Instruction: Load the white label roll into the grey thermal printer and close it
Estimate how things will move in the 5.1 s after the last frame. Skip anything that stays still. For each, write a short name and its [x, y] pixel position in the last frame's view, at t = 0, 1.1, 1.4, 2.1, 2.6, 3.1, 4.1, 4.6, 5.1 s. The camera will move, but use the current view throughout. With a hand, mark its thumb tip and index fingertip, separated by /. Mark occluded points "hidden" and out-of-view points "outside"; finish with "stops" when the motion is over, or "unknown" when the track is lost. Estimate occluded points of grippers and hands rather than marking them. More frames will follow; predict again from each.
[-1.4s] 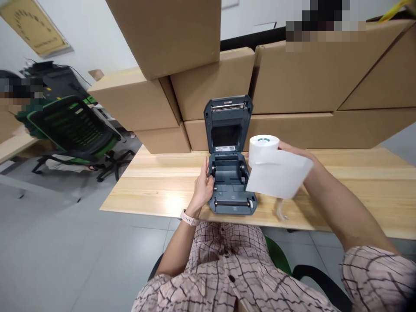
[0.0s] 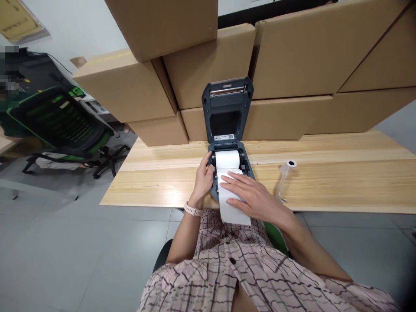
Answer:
grey thermal printer: [228, 149] [229, 148] [229, 149] [231, 168] [232, 168] [230, 169] [231, 169] [234, 164] [228, 149]
left hand: [214, 165]/[212, 152] [228, 185]/[211, 167] [228, 191]/[211, 172] [220, 179]/[201, 161] [223, 183]/[213, 167] [242, 221]/[240, 220] [209, 195]/[206, 176] [204, 183]/[205, 160] [217, 166]/[210, 151]
right hand: [227, 200]/[219, 186] [261, 141]/[252, 129] [259, 61]/[229, 75] [249, 187]/[236, 182] [253, 191]/[235, 186] [234, 181]/[229, 178] [263, 186]/[254, 170] [277, 175]/[259, 152] [250, 108]/[251, 89]

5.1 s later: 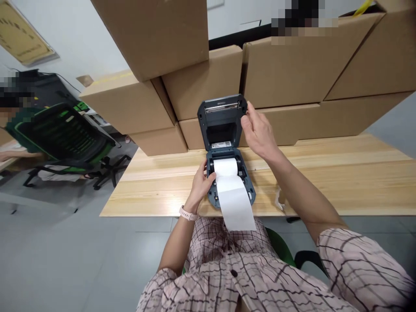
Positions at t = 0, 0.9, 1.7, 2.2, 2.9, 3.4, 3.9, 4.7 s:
large white label roll: [226, 168] [223, 168] [256, 156] stops
small white paper roll: [280, 192] [280, 192] [280, 192] [284, 173] [224, 175] stops
left hand: [216, 172]/[209, 158] [211, 174]/[214, 168] [211, 175]/[215, 169] [211, 175]/[215, 169] [212, 175]/[214, 167] [217, 170]/[215, 160] [216, 170]/[209, 160] [226, 191]/[233, 183]
right hand: [243, 117]/[243, 100] [227, 176]/[207, 152] [252, 166]/[243, 143] [283, 178]/[277, 170] [225, 179]/[216, 173] [222, 176]/[219, 175] [224, 192]/[223, 180] [225, 196]/[214, 171]

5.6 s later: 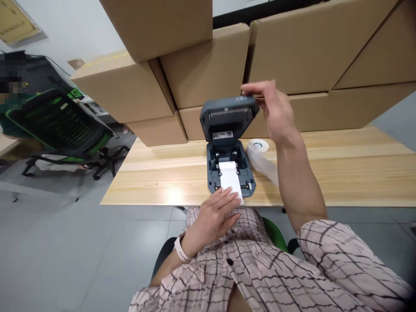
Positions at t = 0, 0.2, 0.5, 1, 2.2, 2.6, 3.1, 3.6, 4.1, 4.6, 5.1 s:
grey thermal printer: [228, 147] [228, 163] [229, 166] [228, 166] [229, 164] [229, 157] [226, 145] stops
small white paper roll: [228, 166] [228, 166] [228, 166] [228, 166] [228, 166] [228, 166] [228, 166] [226, 165] [226, 166] [332, 167] [276, 165]
left hand: [239, 213]/[243, 201] [239, 224]/[246, 215] [216, 181]/[199, 162] [220, 178]/[212, 166] [241, 198]/[239, 212] unknown
right hand: [265, 83]/[240, 93] [243, 159]/[238, 159] [239, 175]/[248, 150] [240, 177]/[251, 152] [238, 196]/[235, 164] [259, 140]/[239, 108] [240, 74]/[238, 58] [222, 159]/[221, 164] [224, 168]/[220, 164] [332, 172]/[325, 162] [282, 160]/[271, 149]

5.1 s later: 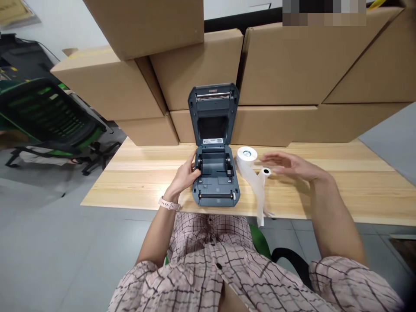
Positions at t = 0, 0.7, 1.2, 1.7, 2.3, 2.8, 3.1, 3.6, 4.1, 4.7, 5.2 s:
grey thermal printer: [214, 151] [215, 153] [215, 151] [214, 150] [214, 148] [214, 148] [213, 150] [213, 161] [214, 174] stops
large white label roll: [246, 159] [227, 155] [220, 161] [214, 164] [214, 164] [214, 164] [214, 164] [214, 164] hidden hidden hidden
left hand: [199, 172]/[195, 149] [201, 171]/[194, 152] [200, 169]/[195, 151] [200, 169]/[197, 153] [199, 168]/[197, 155] [208, 181]/[192, 164] [209, 194]/[191, 173] [208, 199]/[187, 175] [200, 183]/[188, 166] [202, 184]/[200, 170] [217, 218]/[218, 218]
right hand: [269, 171]/[260, 158] [236, 171]/[220, 152] unknown

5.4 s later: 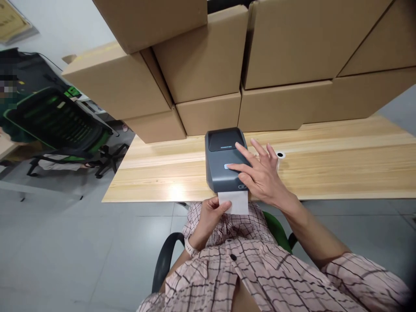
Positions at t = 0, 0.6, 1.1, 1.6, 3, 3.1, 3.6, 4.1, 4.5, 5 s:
grey thermal printer: [228, 160] [228, 159] [229, 160] [229, 157] [226, 137] stops
large white label roll: hidden hidden hidden hidden [224, 154] [232, 147] [261, 134] [257, 142] stops
small white paper roll: [280, 158] [280, 158] [280, 158] [280, 158] [280, 158] [280, 158] [280, 158] [280, 158] [295, 153] [224, 162]
left hand: [233, 201]/[234, 200] [234, 202]/[234, 201] [211, 183]/[205, 167] [197, 174]/[203, 155] [211, 162]/[213, 152] [211, 162]/[213, 152] [210, 162]/[214, 151] [210, 162]/[213, 149] [211, 162]/[214, 150] [212, 161]/[209, 147]
right hand: [236, 174]/[226, 168] [235, 198]/[241, 162] [258, 179]/[253, 160] [268, 171]/[255, 146] [226, 164]/[208, 139] [237, 161]/[214, 131] [257, 139]/[257, 112] [284, 147]/[277, 130] [291, 153]/[269, 151] [220, 165]/[213, 158]

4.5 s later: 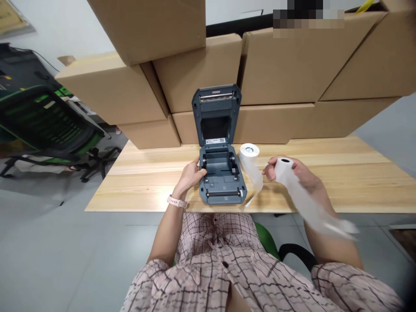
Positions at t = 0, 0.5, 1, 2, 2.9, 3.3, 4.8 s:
small white paper roll: [283, 168] [217, 173] [216, 174] [217, 173] [217, 173] stops
left hand: [204, 172]/[208, 160] [206, 171]/[203, 156] [207, 170]/[204, 156] [207, 171]/[205, 157] [208, 170]/[204, 158] [210, 168]/[204, 157] [219, 204]/[228, 197]
right hand: [280, 169]/[260, 165] [213, 176]/[207, 168] [211, 181]/[208, 164] [223, 183]/[211, 183] [229, 198]/[212, 195] [230, 199]/[213, 195] [250, 64]/[227, 82]

